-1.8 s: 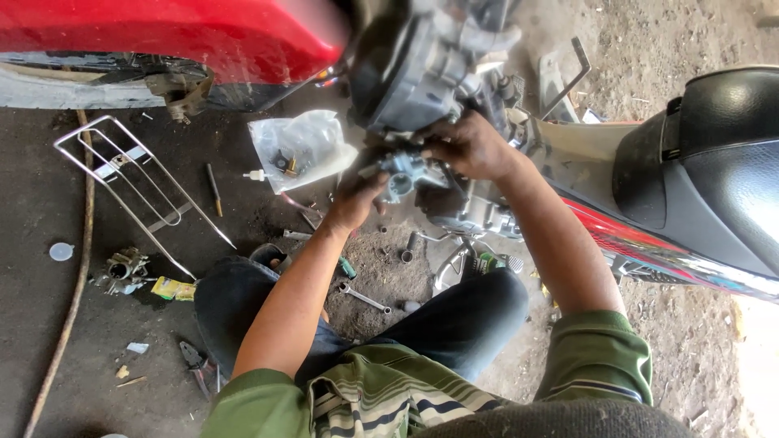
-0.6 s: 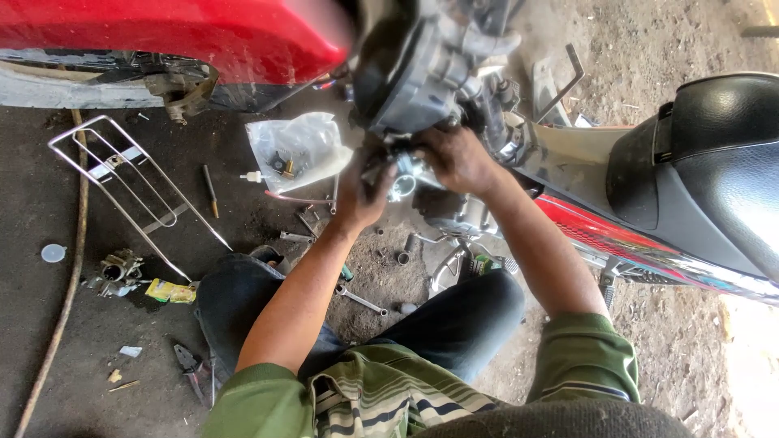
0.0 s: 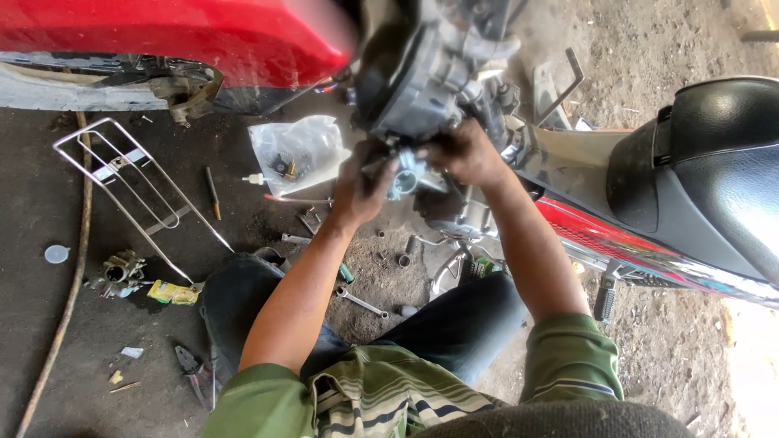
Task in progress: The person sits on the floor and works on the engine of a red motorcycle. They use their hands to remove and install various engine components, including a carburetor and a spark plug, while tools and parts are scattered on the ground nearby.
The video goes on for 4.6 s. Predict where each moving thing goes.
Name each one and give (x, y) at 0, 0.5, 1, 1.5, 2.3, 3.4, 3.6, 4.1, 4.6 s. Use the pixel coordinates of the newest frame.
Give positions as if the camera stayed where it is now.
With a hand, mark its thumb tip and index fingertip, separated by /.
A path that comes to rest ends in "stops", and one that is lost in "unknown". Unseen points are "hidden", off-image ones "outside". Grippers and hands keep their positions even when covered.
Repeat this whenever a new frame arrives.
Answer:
left hand: (400, 160)/(393, 148) (395, 153)/(397, 151) (396, 151)/(398, 150) (405, 155)/(402, 146) (406, 155)/(398, 142) (419, 157)/(411, 143) (420, 158)/(409, 140) (415, 161)/(405, 144) (412, 155)/(405, 145)
right hand: (419, 159)/(422, 160) (419, 150)/(420, 147) (416, 154)/(420, 145) (416, 150)/(420, 147) (411, 141)/(431, 154) (418, 153)/(421, 143) (423, 151)/(427, 150) (420, 140)/(433, 160) (416, 142)/(434, 157)

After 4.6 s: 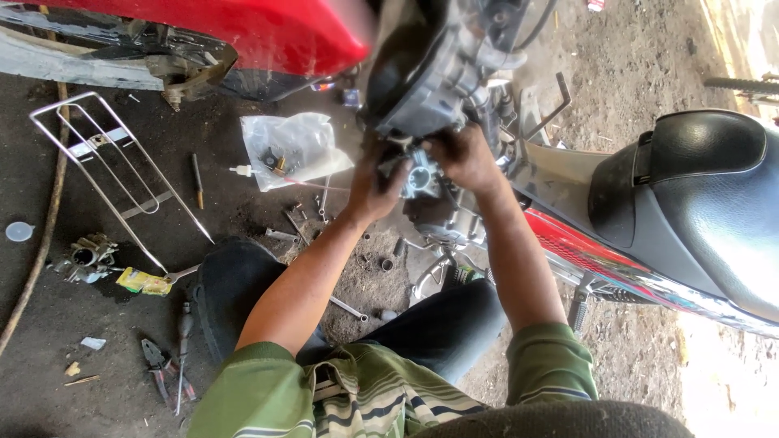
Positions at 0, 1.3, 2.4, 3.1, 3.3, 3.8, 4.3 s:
left hand: (413, 156)/(406, 146) (413, 151)/(407, 145) (405, 149)/(402, 147) (402, 145)/(402, 144) (402, 147)/(401, 145) (402, 141)/(403, 149) (403, 149)/(406, 154)
right hand: (418, 144)/(433, 160) (410, 139)/(429, 153) (421, 154)/(434, 161) (415, 152)/(434, 159) (413, 146)/(425, 156) (411, 147)/(423, 154) (408, 149)/(417, 155)

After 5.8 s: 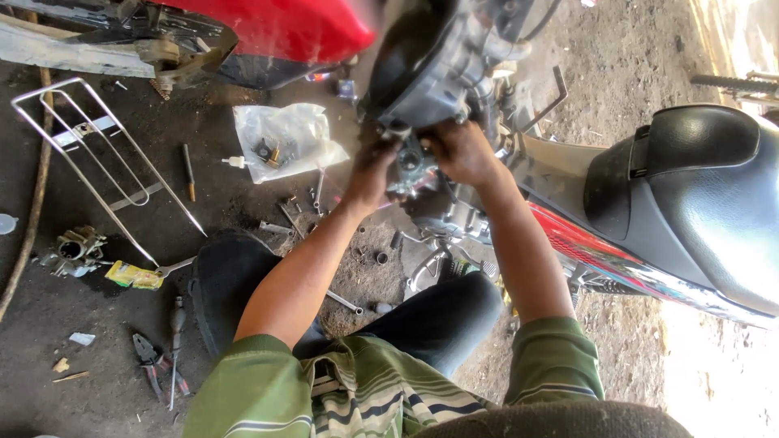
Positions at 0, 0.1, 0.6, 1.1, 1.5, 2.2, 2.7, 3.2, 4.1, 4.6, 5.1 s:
silver carburetor with pink hose: (411, 167) (411, 166) (414, 169) (406, 172) (418, 170) (413, 177) (422, 181) (409, 179) (409, 182) (402, 170) (397, 165)
left hand: (404, 132)/(406, 138) (404, 122)/(407, 129) (403, 130)/(407, 135) (398, 137)/(414, 148) (413, 148)/(417, 151) (404, 144)/(416, 154) (409, 157)/(417, 168) (401, 143)/(414, 156) (404, 151)/(413, 162) (390, 150)/(388, 154) (376, 138)/(388, 154)
right hand: (410, 141)/(418, 142) (414, 141)/(422, 143) (419, 146)/(419, 144) (426, 156)/(414, 139) (428, 156)/(418, 144) (436, 153)/(436, 153) (444, 154)/(437, 155) (444, 143)/(449, 131) (421, 144)/(419, 143) (409, 116)/(411, 123) (419, 117)/(422, 119)

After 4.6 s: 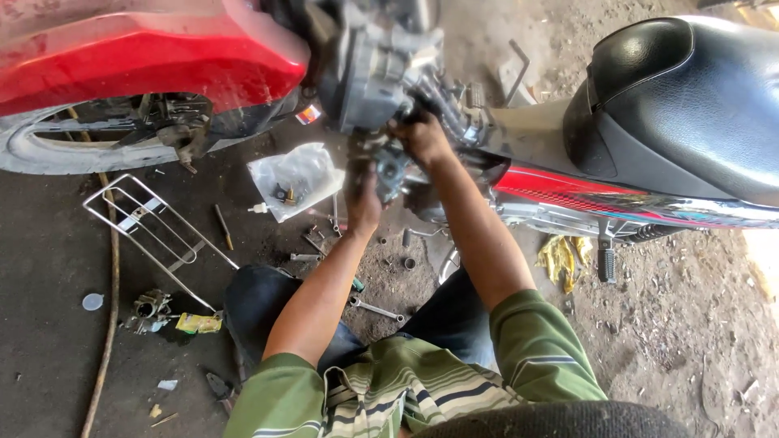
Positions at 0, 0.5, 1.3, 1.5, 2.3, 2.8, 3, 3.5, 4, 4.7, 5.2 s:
silver carburetor with pink hose: (388, 169) (382, 166) (384, 167) (387, 168) (387, 165) (400, 162) (405, 163) (388, 163) (386, 164) (381, 164) (378, 163)
left hand: (371, 154)/(373, 159) (356, 148)/(372, 159) (371, 141)/(380, 150) (373, 144)/(381, 153) (366, 138)/(387, 154) (383, 157)/(374, 152) (434, 167)/(411, 142) (389, 151)/(385, 142) (380, 152)/(378, 138) (371, 148)/(385, 146) (375, 149)/(378, 136)
right hand: (381, 121)/(386, 127) (387, 119)/(391, 120) (383, 131)/(382, 125) (383, 131)/(387, 125) (408, 176)/(407, 141) (396, 189)/(423, 134) (399, 202)/(432, 135) (416, 218)/(428, 144) (432, 185)/(426, 187) (461, 170)/(454, 166) (459, 181)/(446, 178)

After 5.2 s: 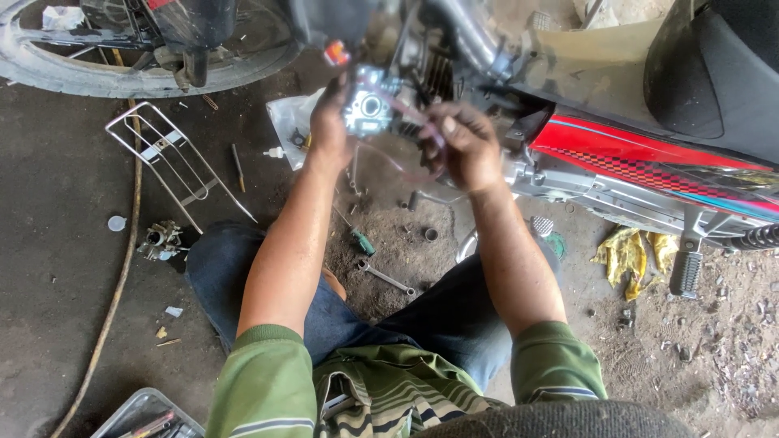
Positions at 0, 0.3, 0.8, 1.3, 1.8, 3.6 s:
silver carburetor with pink hose: (369, 103) (372, 103) (381, 105) (393, 109) (390, 106) (395, 123)
black throttle cable: hidden hidden hidden (454, 19) (424, 16) hidden
left hand: (347, 78)/(365, 67) (349, 78)/(366, 75) (391, 118)/(374, 78) (392, 114)/(375, 72) (395, 109)/(375, 72) (310, 201)/(306, 207)
right hand: (443, 124)/(429, 120) (385, 148)/(369, 154) (490, 62)/(495, 57) (456, 39)/(468, 62) (408, 53)/(412, 46) (440, 109)/(445, 111)

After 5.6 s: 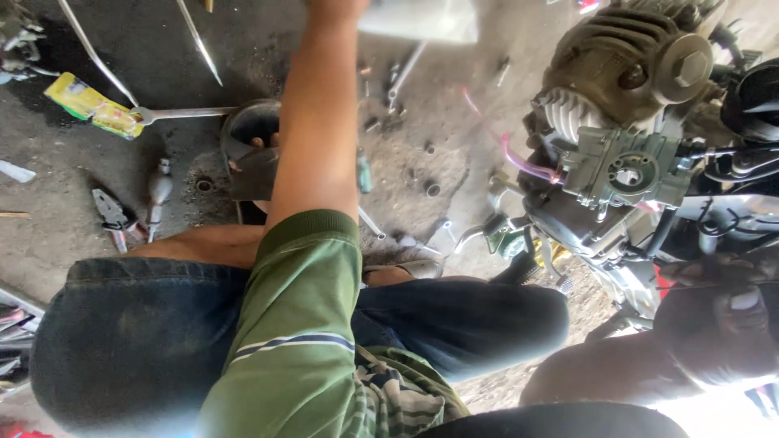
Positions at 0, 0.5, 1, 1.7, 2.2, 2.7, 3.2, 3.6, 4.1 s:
small coil spring: hidden hidden hidden hidden (686, 382) (751, 430) outside outside outside
right hand: (726, 251)/(692, 264) (709, 248)/(722, 227) (749, 234)/(756, 222) outside outside outside outside outside outside

